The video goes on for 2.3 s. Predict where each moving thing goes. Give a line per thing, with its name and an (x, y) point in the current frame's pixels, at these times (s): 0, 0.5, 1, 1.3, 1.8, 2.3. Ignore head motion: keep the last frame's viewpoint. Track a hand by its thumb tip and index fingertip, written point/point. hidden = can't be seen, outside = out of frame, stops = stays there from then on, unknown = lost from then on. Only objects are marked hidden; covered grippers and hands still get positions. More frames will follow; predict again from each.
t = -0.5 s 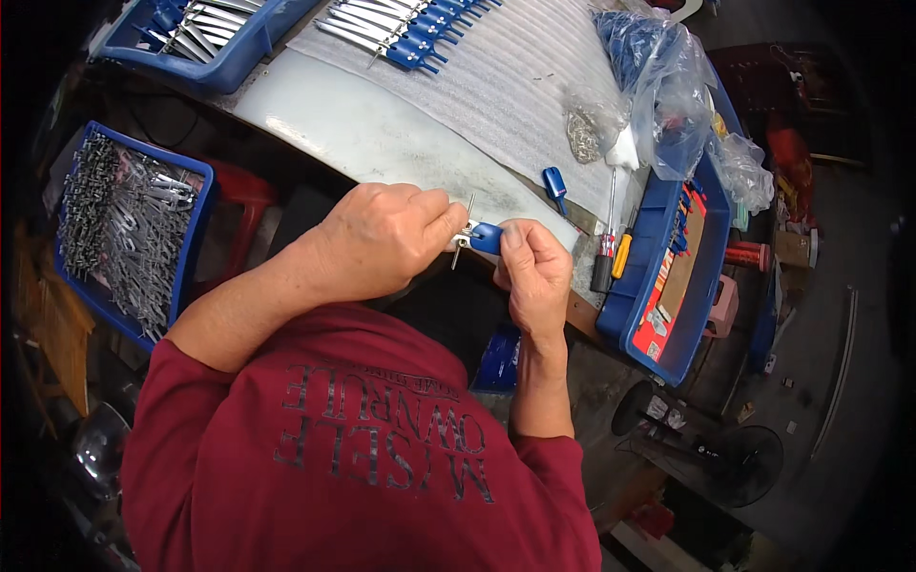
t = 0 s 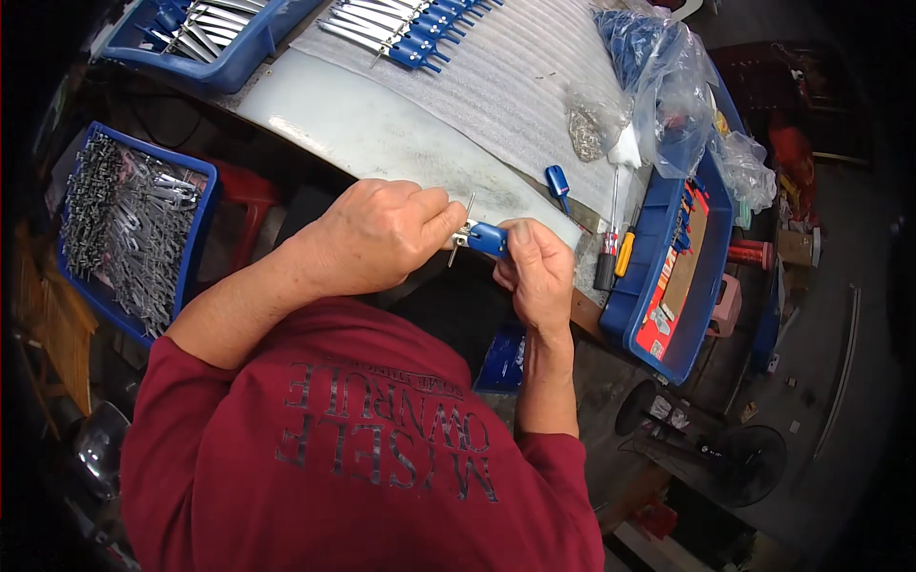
metal tool with blue plastic end: (472, 236) (465, 229) (452, 222) (402, 135) (385, 57) (393, 43)
left hand: (438, 244)/(454, 214) (435, 237)/(445, 214) (425, 228)/(432, 203) (369, 144)/(376, 126) (356, 59)/(366, 45) (365, 49)/(376, 32)
right hand: (514, 228)/(494, 235) (496, 229)/(490, 238) (489, 220)/(480, 224) (511, 215)/(507, 205) stops

